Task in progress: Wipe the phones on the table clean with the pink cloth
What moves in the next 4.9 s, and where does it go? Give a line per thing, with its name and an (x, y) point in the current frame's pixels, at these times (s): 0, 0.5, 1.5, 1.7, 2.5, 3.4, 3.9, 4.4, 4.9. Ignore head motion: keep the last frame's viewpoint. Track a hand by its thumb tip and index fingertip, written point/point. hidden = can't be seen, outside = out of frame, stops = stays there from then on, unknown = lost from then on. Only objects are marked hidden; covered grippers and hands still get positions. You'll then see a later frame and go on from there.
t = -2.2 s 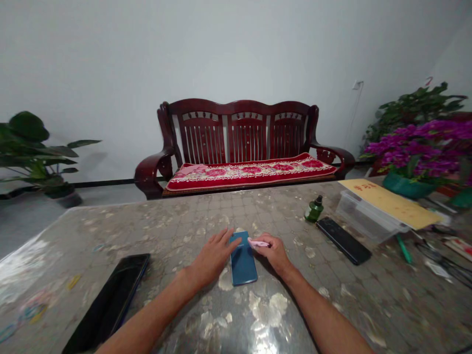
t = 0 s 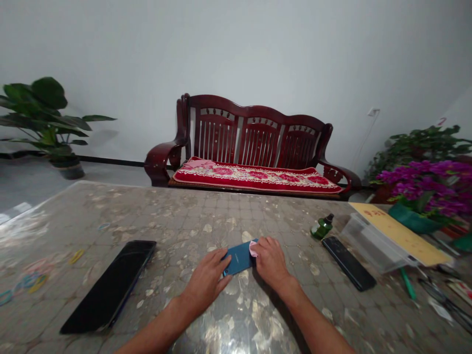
pink cloth: (253, 249) (256, 245) (252, 244) (249, 248) (261, 255) (245, 258) (241, 257) (243, 261) (246, 263)
right hand: (257, 250)/(252, 252) (261, 247)/(252, 247) (256, 246)/(247, 246) (254, 248)/(246, 250) (266, 258)/(257, 258) (250, 261)/(243, 263) (245, 260)/(239, 262) (248, 266)/(241, 267) (250, 267)/(245, 268)

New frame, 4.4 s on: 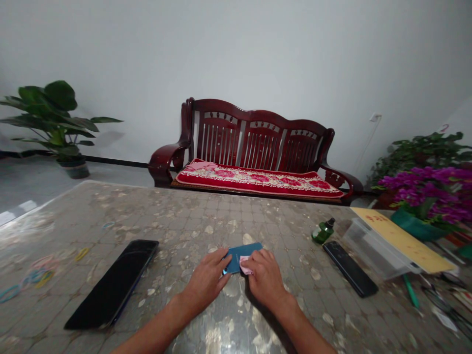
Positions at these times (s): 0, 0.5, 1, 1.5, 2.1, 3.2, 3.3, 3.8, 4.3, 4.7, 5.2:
pink cloth: (244, 264) (247, 266) (245, 269) (254, 265) (263, 252) (247, 257) (252, 253) (247, 257) stops
right hand: (249, 268)/(241, 269) (251, 270)/(245, 270) (250, 274)/(242, 272) (260, 270)/(251, 267) (269, 255)/(261, 253) (251, 260)/(244, 262) (255, 255)/(249, 257) (251, 260)/(244, 260) (251, 261)/(245, 260) stops

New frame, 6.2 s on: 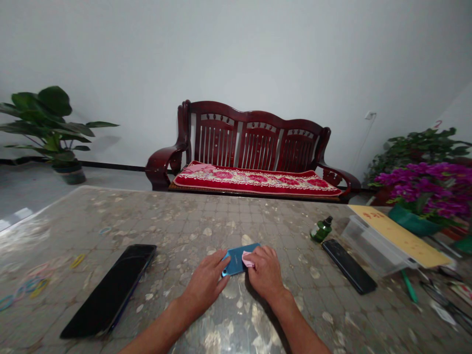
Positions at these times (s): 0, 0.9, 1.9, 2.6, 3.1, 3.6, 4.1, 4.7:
pink cloth: (247, 259) (246, 260) (246, 258) (252, 255) (251, 257) (252, 251) (249, 266) (241, 267)
right hand: (250, 262)/(244, 262) (250, 263)/(244, 263) (250, 262)/(243, 260) (255, 258)/(248, 256) (255, 260)/(248, 258) (255, 254)/(248, 251) (253, 267)/(248, 271) (245, 270)/(239, 271)

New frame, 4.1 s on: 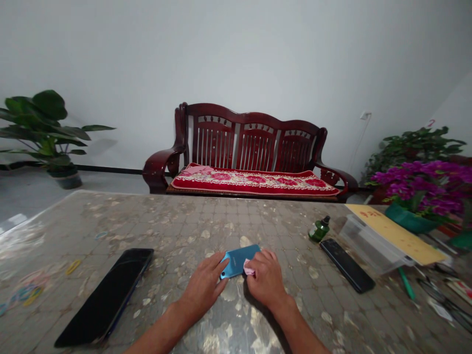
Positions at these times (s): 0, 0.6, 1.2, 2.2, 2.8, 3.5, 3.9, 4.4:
pink cloth: (248, 267) (240, 269) (240, 268) (243, 265) (245, 264) (257, 257) (237, 263) (257, 251)
right hand: (251, 268)/(246, 273) (244, 272)/(237, 273) (245, 270)/(237, 271) (248, 269)/(241, 268) (249, 268)/(243, 267) (261, 259)/(254, 258) (241, 265)/(234, 265) (259, 253)/(252, 251)

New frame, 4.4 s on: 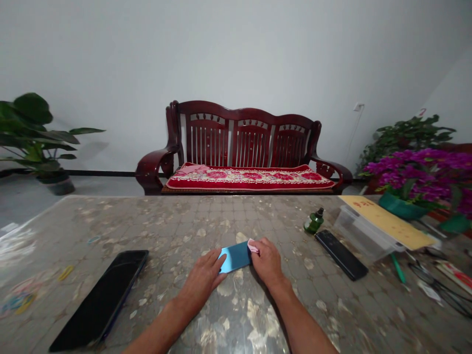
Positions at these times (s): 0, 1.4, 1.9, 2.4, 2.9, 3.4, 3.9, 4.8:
blue-backed smartphone: (236, 257) (240, 247) (235, 246) (238, 243) (233, 243) (227, 239) (225, 241) (225, 244)
pink cloth: (253, 246) (259, 232) (246, 238) (256, 234) (255, 239) (254, 237) (250, 246) (248, 245)
left hand: (221, 271)/(226, 258) (225, 252)/(229, 247) (226, 250)/(227, 249) (227, 248)/(225, 249) (221, 220)/(224, 222) (219, 226)/(223, 220) (214, 231)/(221, 226) (217, 235)/(223, 228)
right hand: (255, 248)/(248, 246) (258, 233)/(255, 230) (251, 244)/(243, 235) (261, 238)/(253, 231) (250, 237)/(245, 236) (253, 236)/(250, 234) (253, 249)/(245, 237) (254, 250)/(243, 240)

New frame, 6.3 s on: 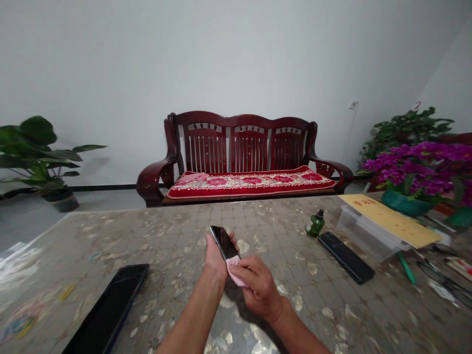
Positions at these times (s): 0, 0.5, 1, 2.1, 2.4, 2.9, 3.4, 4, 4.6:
blue-backed smartphone: (225, 247) (237, 259) (241, 265) (241, 258) (240, 256) (244, 262) (238, 261) (233, 259) (228, 254)
pink cloth: (236, 271) (237, 252) (242, 252) (253, 229) (247, 236) (255, 227) (249, 232) (244, 242) (247, 258)
left hand: (211, 233)/(229, 235) (238, 236)/(238, 244) (229, 233)/(248, 246) (254, 263)/(256, 246) (250, 262)/(253, 248) (249, 255)/(251, 243) (236, 244)/(241, 239) (231, 238)/(238, 226) (224, 238)/(232, 224)
right hand: (243, 275)/(229, 267) (241, 258)/(230, 252) (246, 255)/(233, 253) (261, 233)/(244, 230) (256, 239)/(238, 236) (262, 230)/(246, 229) (255, 236)/(237, 231) (243, 244)/(232, 241) (243, 259)/(236, 255)

